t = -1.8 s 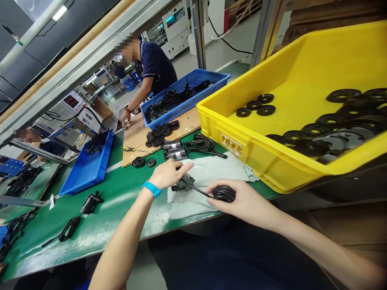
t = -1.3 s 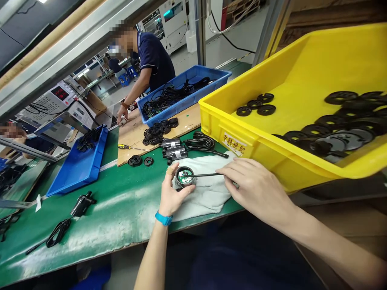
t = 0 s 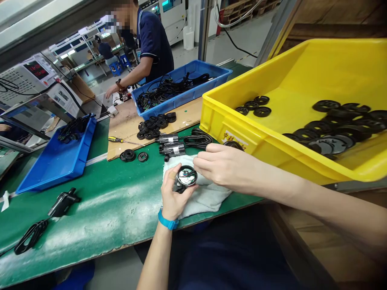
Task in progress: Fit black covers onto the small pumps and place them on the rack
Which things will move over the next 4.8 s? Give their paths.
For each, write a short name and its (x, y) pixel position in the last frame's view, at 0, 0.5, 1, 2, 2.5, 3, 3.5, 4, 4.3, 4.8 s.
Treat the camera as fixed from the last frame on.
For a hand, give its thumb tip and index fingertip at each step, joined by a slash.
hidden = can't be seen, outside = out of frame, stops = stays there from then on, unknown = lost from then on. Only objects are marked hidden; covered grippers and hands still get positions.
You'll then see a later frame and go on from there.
left hand: (198, 185)/(181, 164) (194, 185)/(182, 173) (194, 185)/(183, 172) (193, 184)/(189, 173) (192, 185)/(176, 169) (195, 187)/(178, 171) (195, 186)/(178, 168) (197, 188)/(177, 163) stops
right hand: (197, 168)/(205, 173) (199, 175)/(200, 178) (198, 175)/(207, 183) (191, 168)/(201, 173) (188, 168)/(198, 174) (192, 163)/(200, 172) stops

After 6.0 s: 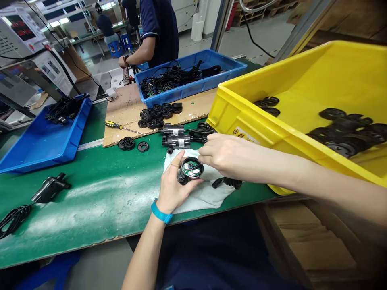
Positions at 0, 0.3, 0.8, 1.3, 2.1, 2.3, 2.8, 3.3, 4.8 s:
round black slotted cover: (143, 147) (143, 147) (143, 147) (143, 147) (144, 190) (143, 188) (161, 176) (190, 168) (189, 165)
left hand: (202, 180)/(184, 150) (202, 181)/(185, 150) (202, 180)/(184, 149) (152, 149)/(143, 137) (149, 188)/(145, 180) (148, 194)/(145, 191) (167, 182)/(152, 164) (198, 172)/(190, 155) (195, 170)/(189, 155)

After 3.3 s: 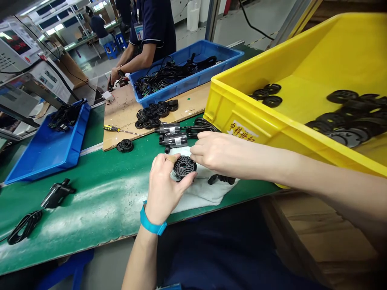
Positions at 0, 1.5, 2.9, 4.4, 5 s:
left hand: (193, 171)/(184, 155) (190, 170)/(183, 155) (192, 168)/(183, 153) (196, 169)/(189, 153) (183, 161)/(191, 153)

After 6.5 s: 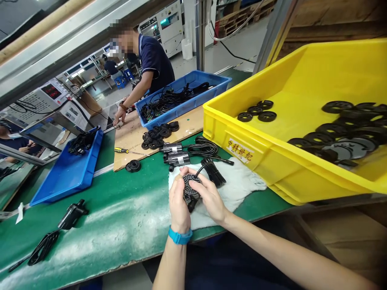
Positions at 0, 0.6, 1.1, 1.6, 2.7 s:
left hand: (181, 179)/(187, 170) (182, 179)/(186, 176) (187, 175)/(186, 183) (185, 175)/(189, 174) (189, 187)/(185, 177)
right hand: (189, 178)/(182, 167) (188, 179)/(179, 171) (190, 177)/(180, 168) (189, 177)/(182, 168) (188, 181)/(177, 174)

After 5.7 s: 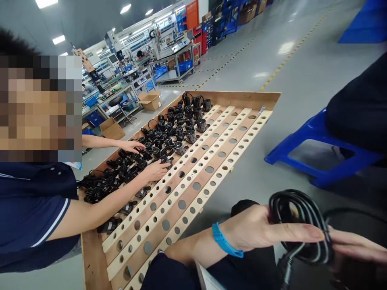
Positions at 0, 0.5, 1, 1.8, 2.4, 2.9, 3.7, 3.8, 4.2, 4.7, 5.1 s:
small black pump with coiled cord: (354, 270) (274, 202) (235, 167) (231, 140) (219, 107) (215, 112) (213, 113) (213, 112) (213, 113) (224, 106) hidden
round black slotted cover: hidden (285, 196) (237, 163) (233, 137) (220, 103) (215, 109) (213, 110) (214, 110) (213, 111) hidden hidden
left hand: (324, 226)/(332, 241) (247, 172)/(241, 170) (218, 157)/(216, 158) (212, 138)/(210, 135) (207, 102)/(204, 99) (207, 111)/(201, 105) (207, 116)/(199, 112) (207, 116)/(199, 112) (208, 116)/(200, 113) (226, 97)/(222, 100) outside

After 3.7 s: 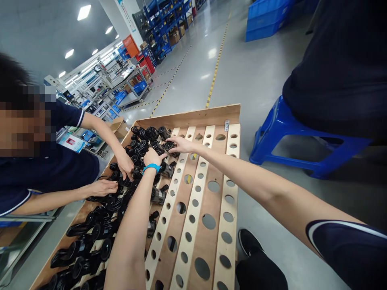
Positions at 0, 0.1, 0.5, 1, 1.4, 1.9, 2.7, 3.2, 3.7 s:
left hand: (166, 155)/(154, 152) (166, 155)/(155, 152) (167, 156)/(157, 153) (171, 139)/(169, 143) unknown
right hand: (168, 153)/(164, 143) (169, 153)/(163, 144) (174, 153)/(163, 146) (227, 173)/(210, 167) unknown

